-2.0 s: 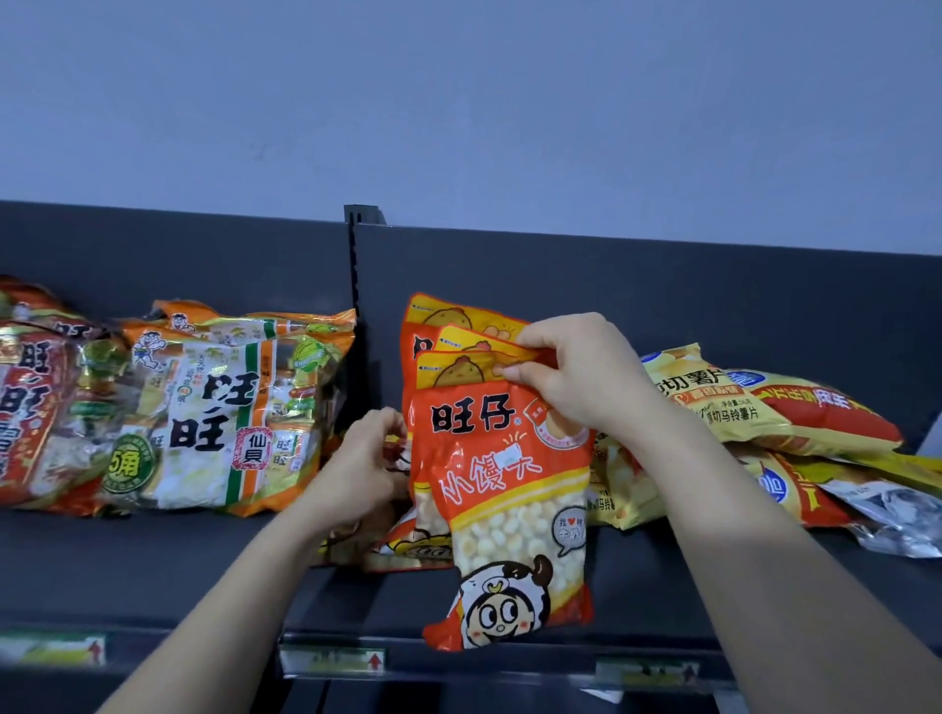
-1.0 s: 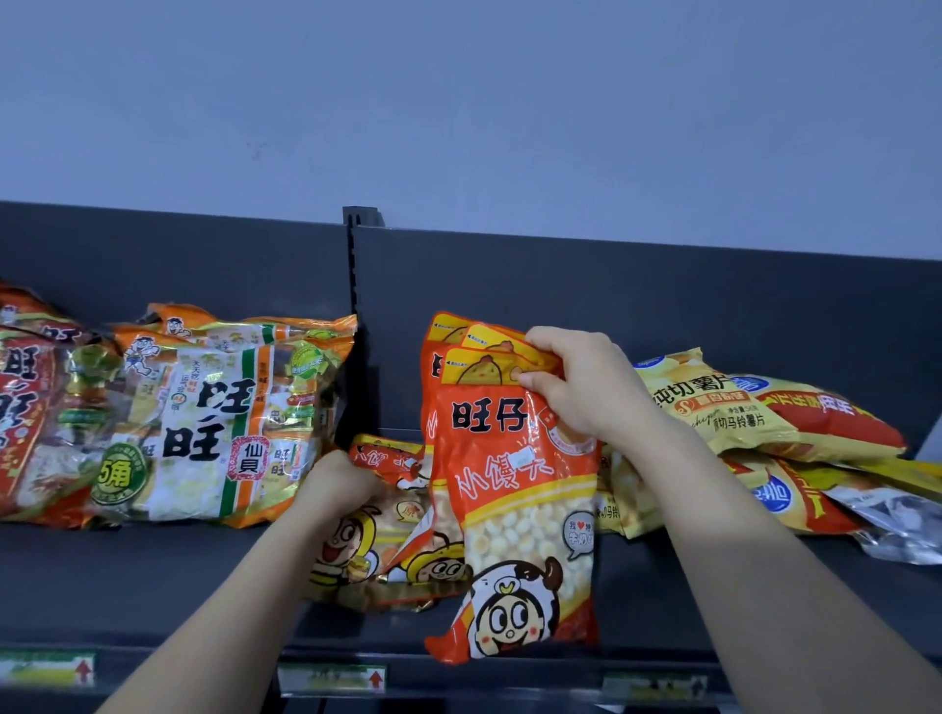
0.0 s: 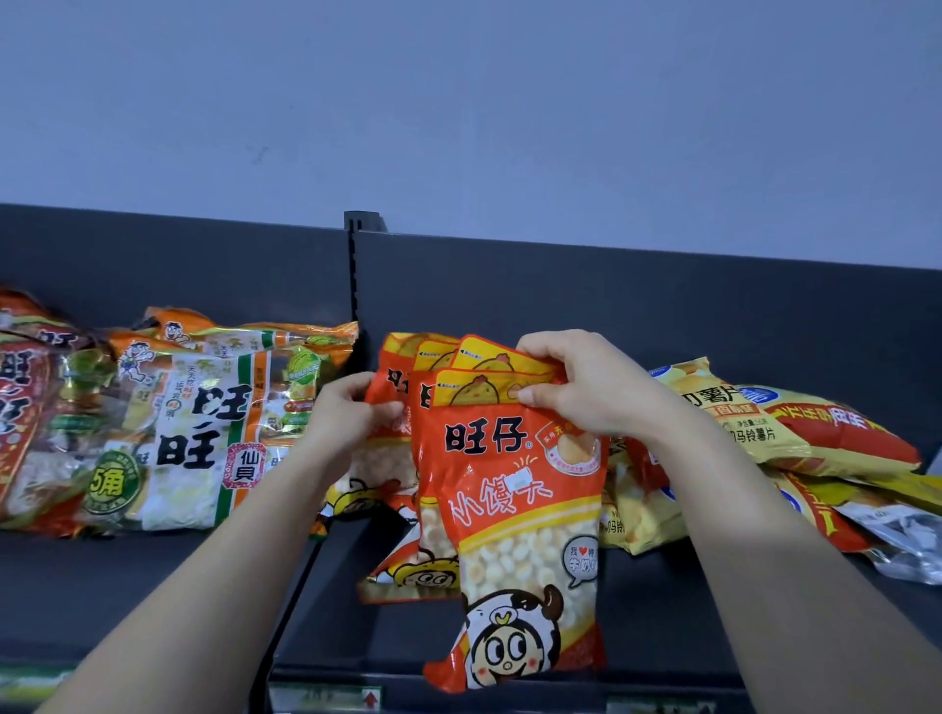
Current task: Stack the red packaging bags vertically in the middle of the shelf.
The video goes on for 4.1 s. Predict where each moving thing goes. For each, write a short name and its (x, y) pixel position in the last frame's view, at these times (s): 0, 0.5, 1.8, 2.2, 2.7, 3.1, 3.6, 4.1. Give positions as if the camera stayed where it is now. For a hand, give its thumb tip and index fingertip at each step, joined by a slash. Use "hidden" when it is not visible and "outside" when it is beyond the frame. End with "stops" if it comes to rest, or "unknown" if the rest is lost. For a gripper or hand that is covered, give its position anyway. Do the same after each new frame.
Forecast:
bunch of red snack bags: (512, 523) (498, 515) (390, 502) (411, 476) (405, 430) (400, 464) (424, 478) (405, 471)
red snack bag: (386, 424) (417, 382) hidden hidden hidden hidden hidden hidden
left hand: (399, 411)/(403, 392) (389, 389)/(390, 381) (370, 477)/(348, 418) (396, 443)/(384, 431) (397, 507)/(371, 436) (389, 562)/(400, 478) (399, 517)/(395, 432) (382, 566)/(376, 445)
right hand: (509, 390)/(519, 387) (483, 391)/(478, 365) (395, 433)/(437, 399) (410, 475)/(430, 423) (410, 483)/(427, 436) (390, 516)/(436, 432) (411, 458)/(437, 423) (395, 549)/(431, 437)

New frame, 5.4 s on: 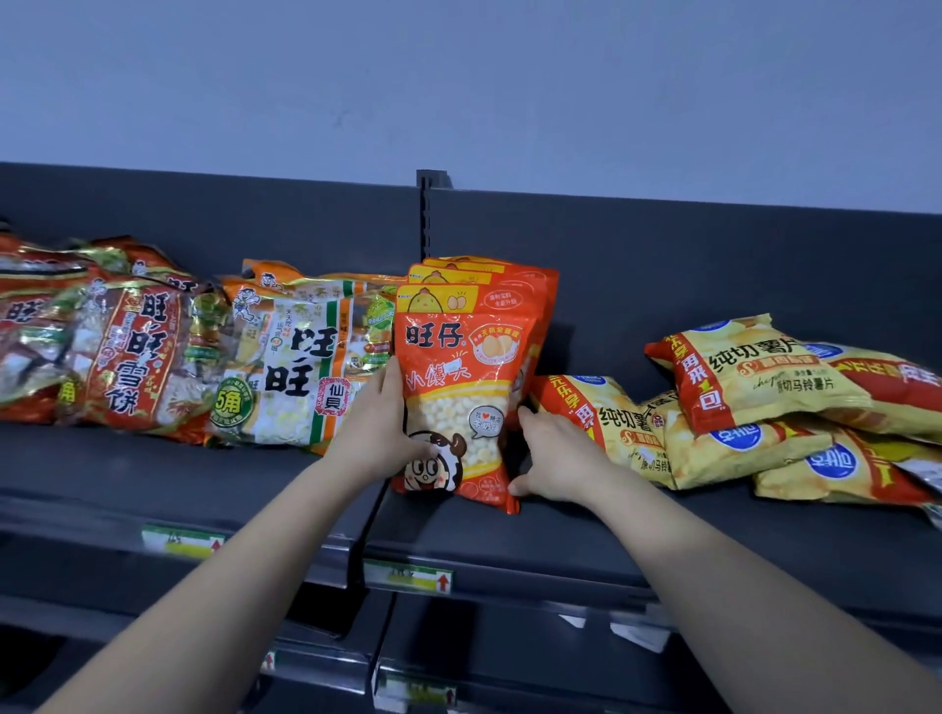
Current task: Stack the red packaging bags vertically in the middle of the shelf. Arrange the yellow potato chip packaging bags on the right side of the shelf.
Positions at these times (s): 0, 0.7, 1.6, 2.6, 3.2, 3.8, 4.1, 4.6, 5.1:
yellow potato chip bag: (601, 424) (601, 424) (637, 431) (659, 362) (685, 354) (797, 331) stops
yellow potato chip bag: (751, 372) (751, 372) (731, 376) (732, 330) (733, 326) (750, 306) (735, 315) (691, 377) (681, 384)
yellow potato chip bag: (736, 445) (736, 445) (736, 445) (736, 445) (736, 445) (718, 419) (643, 455) (665, 472) (654, 475)
left hand: (440, 451)/(402, 353) (511, 422)/(530, 370) (613, 412)/(547, 413) (599, 392)/(558, 351) (602, 391)/(568, 338) (673, 437)/(673, 391) (590, 388)/(628, 387) (630, 388)/(592, 386) (649, 455)/(603, 383)
right hand: (503, 489)/(517, 409) (608, 455)/(616, 408) (731, 362)/(767, 329) (756, 341)/(781, 305) (761, 339)/(783, 304) (776, 320)/(804, 288) (760, 332)/(787, 298) (699, 381)/(737, 359) (689, 409)/(706, 400)

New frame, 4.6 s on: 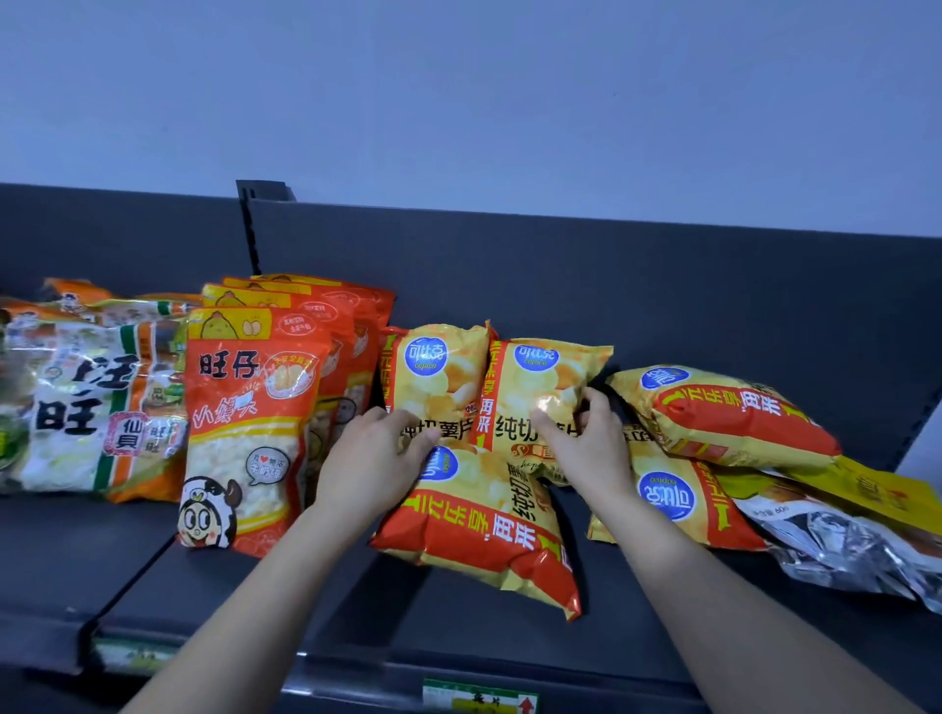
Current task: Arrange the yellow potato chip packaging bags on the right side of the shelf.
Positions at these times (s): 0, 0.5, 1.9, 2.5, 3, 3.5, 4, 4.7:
yellow potato chip bag: (539, 405) (541, 412) (539, 409) (545, 412) (543, 408) (569, 399) stops
yellow potato chip bag: (478, 518) (463, 524) (426, 445) (433, 433) (424, 430) (460, 434) stops
yellow potato chip bag: (677, 498) (677, 498) (677, 498) (677, 498) (677, 498) (707, 503) (784, 511) (708, 526)
yellow potato chip bag: (724, 417) (724, 417) (724, 417) (724, 417) (724, 417) (714, 422) (720, 414) (694, 435)
left hand: (440, 423)/(417, 418) (444, 503)/(424, 416) (432, 482)/(360, 392) (448, 474)/(368, 388) (515, 484)/(524, 419) (677, 549)/(614, 456) (661, 488)/(658, 441) (540, 412)/(583, 419)
right hand: (532, 412)/(584, 385) (538, 441)/(560, 429) (545, 420)/(563, 418) (570, 449)/(576, 420) (599, 393)/(607, 369) (754, 368)/(745, 399) (733, 437)/(769, 393) (743, 434)/(749, 455)

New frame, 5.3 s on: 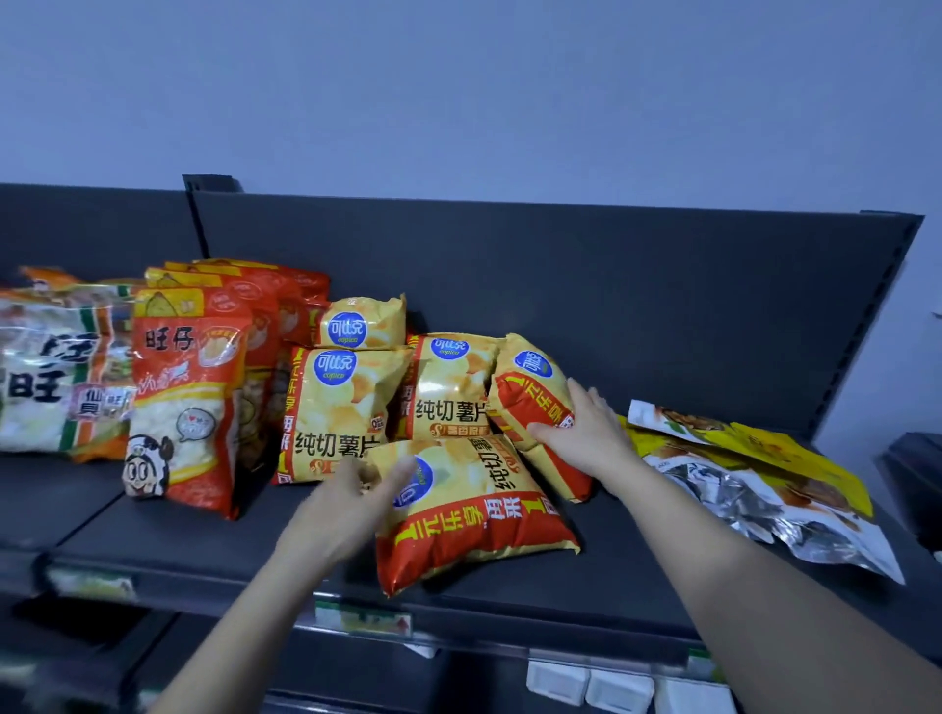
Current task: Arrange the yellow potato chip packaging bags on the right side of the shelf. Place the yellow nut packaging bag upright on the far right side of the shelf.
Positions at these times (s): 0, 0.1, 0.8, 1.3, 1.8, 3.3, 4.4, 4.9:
yellow potato chip bag: (468, 508) (466, 505) (370, 463) (322, 444) (330, 463) (334, 427) (328, 430) (330, 436)
yellow potato chip bag: (542, 412) (537, 413) (507, 462) (455, 425) (448, 441) (454, 419) stops
left hand: (417, 454)/(376, 475) (452, 506)/(399, 478) (344, 458)/(339, 387) (285, 413)/(286, 336) (319, 494)/(301, 411) (323, 473)/(297, 404) (305, 474)/(261, 379) (424, 510)/(436, 436)
right hand: (523, 422)/(566, 379) (514, 430)/(562, 383) (485, 423)/(510, 438) (447, 403)/(497, 396) (426, 450)/(458, 411) (444, 444)/(475, 418) (461, 476)/(514, 407) (562, 517)/(579, 456)

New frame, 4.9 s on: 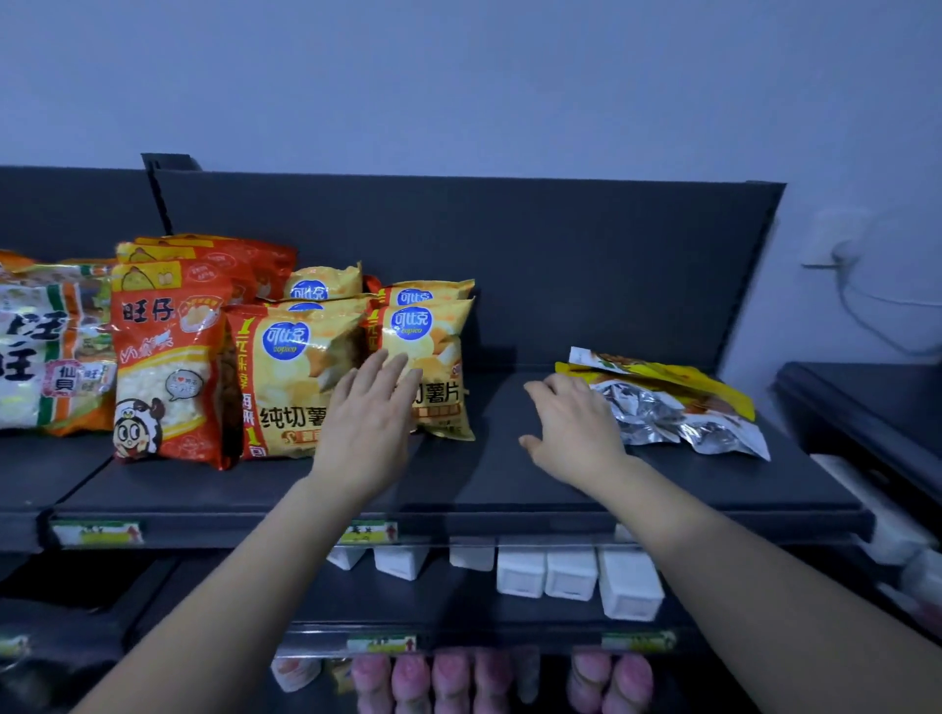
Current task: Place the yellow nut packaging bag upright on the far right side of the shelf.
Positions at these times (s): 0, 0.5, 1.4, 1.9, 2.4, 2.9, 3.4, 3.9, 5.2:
yellow and white walnut pouch: (655, 371) (655, 371) (622, 360) (618, 306) (618, 387) (605, 406) (579, 407) (579, 409) (570, 409)
yellow and white nut pouch: (626, 397) (626, 397) (615, 399) (568, 394) (562, 349) (557, 348) (581, 302) (587, 303) hidden
yellow and white nut pouch: (714, 423) (714, 423) (714, 423) (714, 423) (714, 423) (714, 423) (678, 413) (665, 417) (647, 350)
left hand: (403, 433)/(409, 373) (539, 395)/(560, 354) (571, 382)/(567, 376) (541, 334)/(545, 332) (593, 298)/(564, 303) (578, 321)/(552, 272) (557, 315)/(557, 309) (554, 315)/(556, 311) (581, 331)/(568, 317)
right hand: (516, 429)/(527, 383) (642, 392)/(645, 366) (691, 372)/(700, 361) (701, 260)/(695, 265) (654, 305)/(657, 309) (671, 351)/(677, 358) (659, 396)/(695, 402) (625, 396)/(665, 399) (643, 288)/(616, 337)

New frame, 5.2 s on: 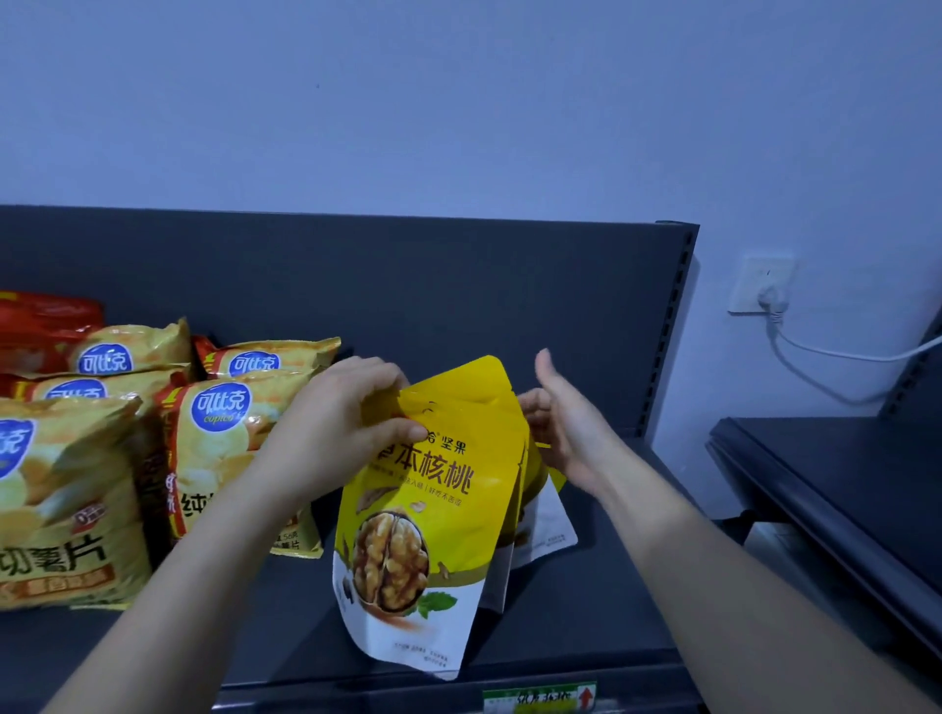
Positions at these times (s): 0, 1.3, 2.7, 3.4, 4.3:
yellow and white walnut pouch: (419, 533) (380, 513) (514, 452) (521, 439) (524, 427)
yellow and white nut pouch: (493, 471) (449, 453) hidden hidden hidden
yellow and white nut pouch: (545, 508) (506, 500) (591, 443) (517, 331) (503, 318)
left hand: (430, 425)/(408, 409) (383, 416)/(367, 417) (513, 398)/(485, 368) (506, 492)/(491, 408) (510, 506)/(465, 401)
right hand: (526, 357)/(500, 417) (480, 466)/(543, 446) (549, 395)/(553, 369) (548, 480)/(560, 398) (521, 477)/(546, 409)

